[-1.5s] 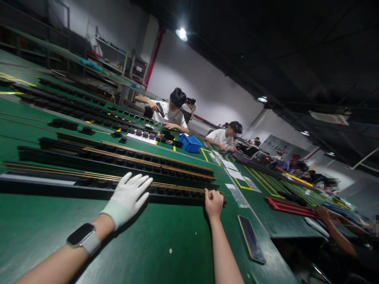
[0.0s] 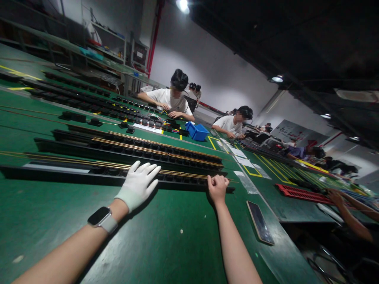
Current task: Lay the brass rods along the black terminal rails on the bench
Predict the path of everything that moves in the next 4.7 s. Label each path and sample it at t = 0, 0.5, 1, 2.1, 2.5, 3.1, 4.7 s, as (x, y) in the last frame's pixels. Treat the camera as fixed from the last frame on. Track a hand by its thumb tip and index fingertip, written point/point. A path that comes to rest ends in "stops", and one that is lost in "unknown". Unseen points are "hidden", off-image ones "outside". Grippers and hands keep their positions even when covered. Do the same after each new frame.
right hand: (211, 177)/(214, 186) (208, 177)/(212, 186) (207, 177)/(210, 186) (215, 188)/(221, 180) (208, 189)/(214, 179) (201, 190)/(205, 178) unknown

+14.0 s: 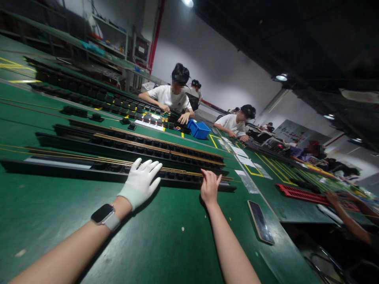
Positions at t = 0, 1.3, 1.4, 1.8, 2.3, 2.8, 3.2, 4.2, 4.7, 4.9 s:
right hand: (206, 178)/(201, 171) (199, 178)/(201, 165) stops

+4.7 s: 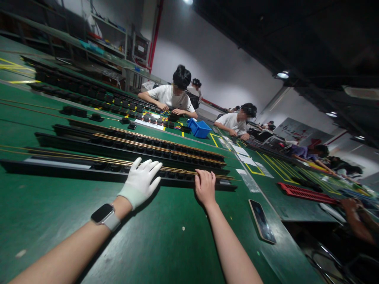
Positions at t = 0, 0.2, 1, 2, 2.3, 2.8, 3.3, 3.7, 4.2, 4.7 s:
right hand: (198, 177)/(195, 172) (198, 177)/(195, 171) (207, 176)/(208, 165) (237, 177)/(241, 177) (232, 176)/(233, 184) (227, 175)/(229, 186) (225, 174)/(227, 184) (212, 177)/(208, 173) stops

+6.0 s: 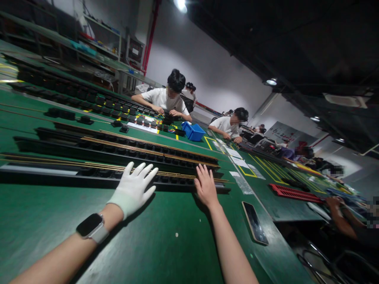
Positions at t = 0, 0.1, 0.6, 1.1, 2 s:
right hand: (196, 180)/(196, 167) (191, 181)/(193, 167) (184, 185)/(188, 168) (177, 188)/(181, 170) (164, 187)/(174, 174)

